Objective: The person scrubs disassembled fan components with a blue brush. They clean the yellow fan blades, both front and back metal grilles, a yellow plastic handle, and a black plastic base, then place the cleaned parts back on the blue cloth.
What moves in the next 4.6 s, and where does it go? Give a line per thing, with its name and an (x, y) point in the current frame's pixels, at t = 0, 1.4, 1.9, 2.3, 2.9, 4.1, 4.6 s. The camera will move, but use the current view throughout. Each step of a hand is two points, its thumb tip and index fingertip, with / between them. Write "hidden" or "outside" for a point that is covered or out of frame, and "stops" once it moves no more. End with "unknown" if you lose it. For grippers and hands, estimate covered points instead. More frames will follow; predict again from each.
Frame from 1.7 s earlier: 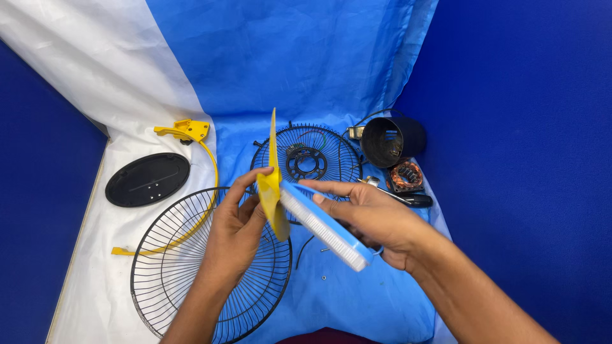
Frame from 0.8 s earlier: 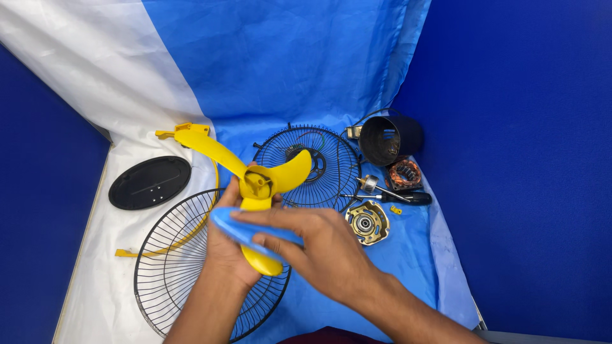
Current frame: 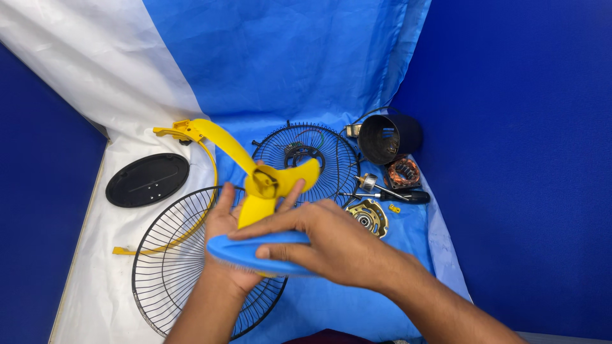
yellow three-blade fan propeller: (263, 183) (252, 176) (272, 180) (271, 170) (265, 165) (272, 200) (278, 209)
blue scrub brush: (263, 254) (313, 184) (345, 155) (315, 171) (299, 194) (336, 212) (337, 202)
left hand: (228, 186)/(267, 171) (203, 165)/(253, 153) (250, 171)/(268, 160) (262, 174)/(260, 149) (261, 169)/(250, 149) (289, 195)/(278, 181) (282, 200)/(287, 200)
right hand: (260, 260)/(236, 236) (318, 162)/(315, 180) (338, 146)/(363, 117) (306, 168)/(325, 134) (292, 185)/(312, 157) (342, 178)/(334, 177) (327, 193)/(324, 196)

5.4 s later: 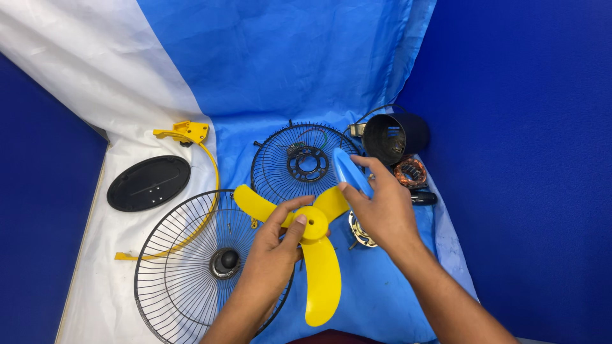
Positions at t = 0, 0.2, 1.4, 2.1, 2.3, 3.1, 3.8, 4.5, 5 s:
yellow three-blade fan propeller: (309, 224) (289, 250) (300, 136) stops
blue scrub brush: (354, 182) (374, 192) (331, 213) (332, 219) (333, 217) (346, 170) (300, 200) (320, 164) (289, 192)
black wire front fan grille: (215, 267) (215, 267) (218, 268) (225, 271) (228, 270) (225, 202) (332, 188) (327, 190) (297, 179)
flat black round cap: (225, 264) (225, 264) (225, 264) (225, 264) (234, 269) (228, 201) (274, 195) (319, 189) hidden
black domed knob: (229, 259) (229, 259) (229, 259) (229, 259) (238, 264) (232, 195) (308, 181) (383, 167) (341, 165)
left hand: (301, 219)/(313, 206) (290, 238)/(289, 223) (252, 274)/(248, 245) (195, 249)/(145, 222) (184, 253)/(154, 231) (138, 179)/(160, 184) (235, 169)/(273, 160) (233, 171)/(268, 162) (238, 169)/(253, 156)
right hand: (339, 184)/(353, 155) (365, 189)/(376, 166) (326, 219)/(331, 190) (327, 225)/(330, 197) (326, 220)/(330, 193) (344, 161)/(345, 136) (292, 211)/(299, 172) (306, 168)/(318, 136) (274, 206)/(282, 165)

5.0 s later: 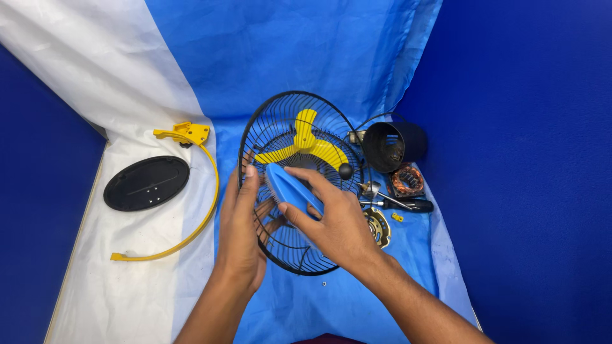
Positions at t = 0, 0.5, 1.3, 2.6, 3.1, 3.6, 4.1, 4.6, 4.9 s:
blue scrub brush: (295, 196) (303, 192) (327, 162) (295, 164) (319, 177) (317, 204) (302, 241) (304, 245) (324, 236)
black wire front fan grille: (302, 183) (307, 170) (305, 166) (335, 205) (328, 223) (320, 252) (330, 268) (332, 282) (329, 284)
black domed knob: (345, 171) (330, 194) (301, 237) stops
left hand: (246, 171)/(260, 159) (287, 204)/(281, 159) (221, 172)/(236, 145) (246, 170)/(292, 182) (247, 186)/(262, 182) (256, 229)/(263, 220) (272, 264)/(269, 268) (262, 260)/(257, 261) (262, 261)/(256, 243)
right hand: (280, 209)/(288, 169) (286, 196)/(295, 158) (310, 163)/(328, 132) (282, 175)/(298, 144) (313, 188)/(317, 157) (320, 219)/(314, 192) (307, 251)/(295, 231) (305, 261)/(297, 235) (322, 250)/(318, 224)

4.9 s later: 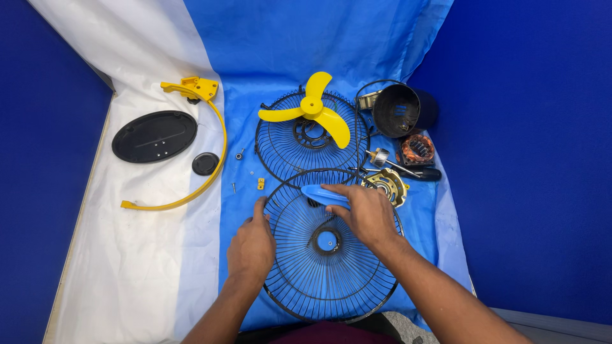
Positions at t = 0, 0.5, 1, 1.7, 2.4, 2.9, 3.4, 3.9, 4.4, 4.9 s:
blue scrub brush: (329, 197) (310, 199) (303, 218) (331, 183) (318, 205) (334, 189) (329, 196) (330, 195) (312, 231) (363, 96)
black wire front fan grille: (331, 244) (329, 241) (325, 234) (328, 232) (329, 234) (329, 236) (332, 236) (333, 236) (332, 233) (333, 153)
left hand: (267, 218)/(261, 201) (285, 182)/(284, 182) (273, 183)/(275, 188) (276, 180)/(271, 188) (275, 183)/(279, 189) (276, 182)/(280, 188) (279, 182)/(283, 189) (279, 182)/(282, 190) (287, 179)/(293, 202) (231, 118)/(270, 142)
right hand: (327, 210)/(324, 185) (308, 214)/(300, 190) (300, 234)/(297, 203) (324, 194)/(331, 170) (317, 220)/(318, 196) (329, 202)/(331, 177) (326, 211)/(326, 185) (327, 209)/(326, 183) (310, 247)/(302, 218) (346, 109)/(366, 73)

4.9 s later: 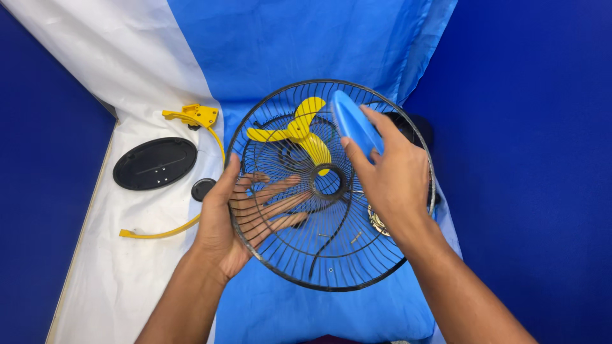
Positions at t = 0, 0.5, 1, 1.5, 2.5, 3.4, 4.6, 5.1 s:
blue scrub brush: (358, 129) (351, 88) (306, 101) (341, 101) (363, 95) (318, 108) (292, 132) (343, 102)
black wire front fan grille: (330, 184) (344, 143) (346, 144) (329, 159) (330, 145) (326, 158) (325, 162) (325, 153)
left hand: (229, 154)/(268, 174) (258, 119)/(275, 98) (250, 103)/(287, 105) (260, 120)/(272, 110) (255, 127)/(249, 92) (260, 164)/(263, 103) (259, 156)/(279, 138) (258, 161)/(256, 109)
right hand: (342, 142)/(360, 107) (339, 96)/(364, 60) (308, 125)/(300, 79) (339, 125)/(329, 88) (342, 110)/(407, 68) (311, 120)/(309, 86) (289, 138)/(289, 104) (321, 110)/(331, 75)

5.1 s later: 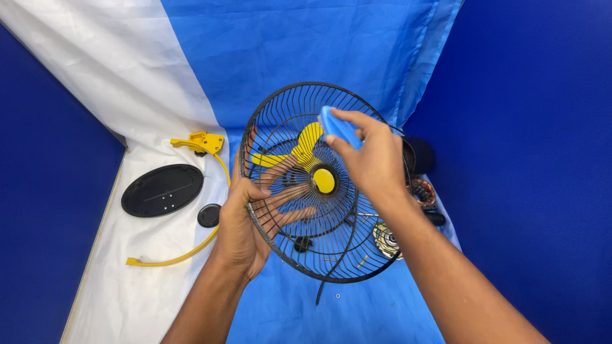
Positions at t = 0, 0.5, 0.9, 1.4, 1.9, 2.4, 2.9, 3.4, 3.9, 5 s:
blue scrub brush: (341, 132) (283, 180) (291, 162) (362, 131) (339, 126) (326, 128) (301, 146) (336, 130) (346, 135) (299, 158)
black wire front fan grille: (326, 182) (327, 210) (324, 195) (316, 169) (320, 194) (322, 191) (317, 179) (319, 187) (316, 184) (310, 218)
left hand: (262, 192)/(259, 141) (251, 175)/(284, 176) (271, 203)/(256, 139) (262, 214)/(227, 126) (215, 149)/(234, 141) (256, 160)/(244, 124) (238, 149)/(242, 122) (247, 156)/(250, 128) (248, 162)/(242, 130) (262, 177)/(256, 139)
right hand: (321, 140)/(329, 108) (284, 201)/(266, 175) (283, 179)/(285, 146) (351, 122)/(403, 86) (329, 139)/(337, 85) (318, 138)/(335, 98) (293, 149)/(303, 128) (321, 132)/(333, 116) (336, 134)/(349, 119) (293, 175)/(295, 144)

